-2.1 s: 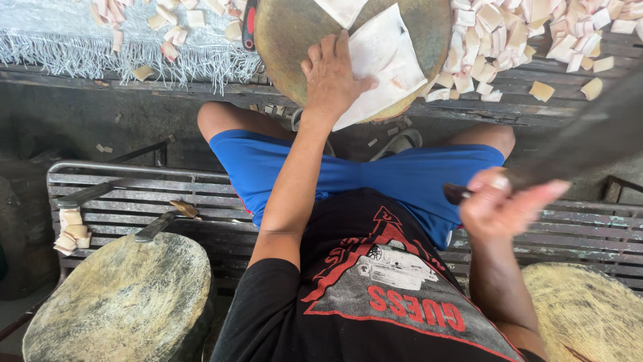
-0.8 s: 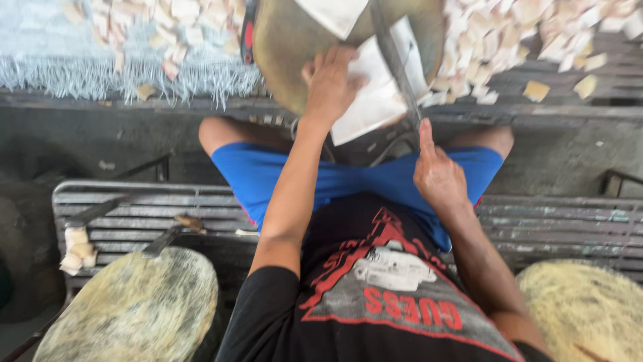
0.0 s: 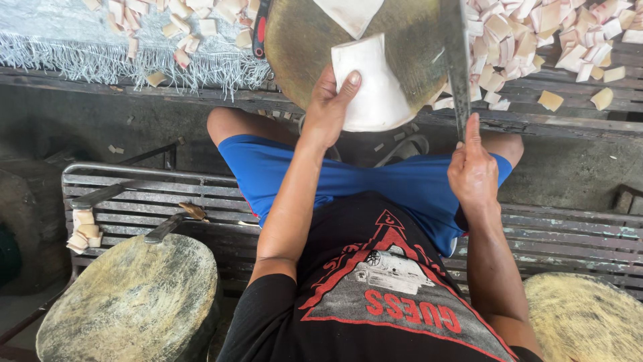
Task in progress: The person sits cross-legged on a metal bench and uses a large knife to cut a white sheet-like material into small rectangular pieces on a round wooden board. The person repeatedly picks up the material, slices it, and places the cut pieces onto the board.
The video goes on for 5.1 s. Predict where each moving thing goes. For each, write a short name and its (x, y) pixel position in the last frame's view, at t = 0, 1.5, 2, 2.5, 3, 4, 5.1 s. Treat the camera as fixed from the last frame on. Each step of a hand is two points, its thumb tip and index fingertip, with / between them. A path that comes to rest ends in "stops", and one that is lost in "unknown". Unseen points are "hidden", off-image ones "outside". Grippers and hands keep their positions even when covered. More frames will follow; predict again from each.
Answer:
large knife: (458, 65) (409, 78) (379, 76) (371, 80) (380, 79) (393, 79) (367, 74)
white sheet of rind: (370, 84) (329, 100) (357, 93) (358, 92) (366, 88) (374, 100) (358, 85)
left hand: (356, 77)/(357, 60) (326, 104)/(316, 88) (348, 104)/(331, 95) (346, 104)/(334, 97) (349, 101)/(343, 90) (348, 103)/(350, 91) (333, 68)/(312, 50)
right hand: (461, 147)/(479, 113) (441, 163)/(443, 130) (417, 159)/(419, 127) (414, 155)/(413, 122) (421, 164)/(420, 131) (427, 158)/(430, 124) (410, 156)/(407, 124)

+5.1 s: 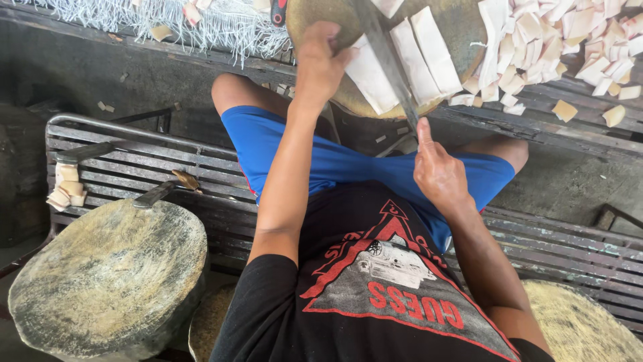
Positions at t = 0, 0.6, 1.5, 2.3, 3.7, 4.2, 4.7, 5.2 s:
large knife: (389, 62) (387, 64) (425, 68) (555, 107) (550, 96) (512, 74) (508, 69) (468, 76)
white sheet of rind: (380, 72) (381, 68) (419, 59) (448, 68) outside stops
long white rind strip: (492, 42) (492, 42) (492, 42) hidden (509, 50) (466, 61) (455, 68) (452, 66)
left hand: (354, 51)/(335, 29) (322, 64)/(318, 42) (367, 90)/(377, 69) (401, 75)/(503, 41) (510, 5)/outside (422, 69)/(427, 51) (406, 74)/(413, 58) (408, 76)/(413, 56)
right hand: (421, 153)/(424, 119) (426, 153)/(429, 118) (450, 160)/(461, 126) (508, 174)/(545, 152) (502, 162)/(541, 142) (485, 155)/(519, 125) (486, 158)/(513, 132) (473, 159)/(495, 127)

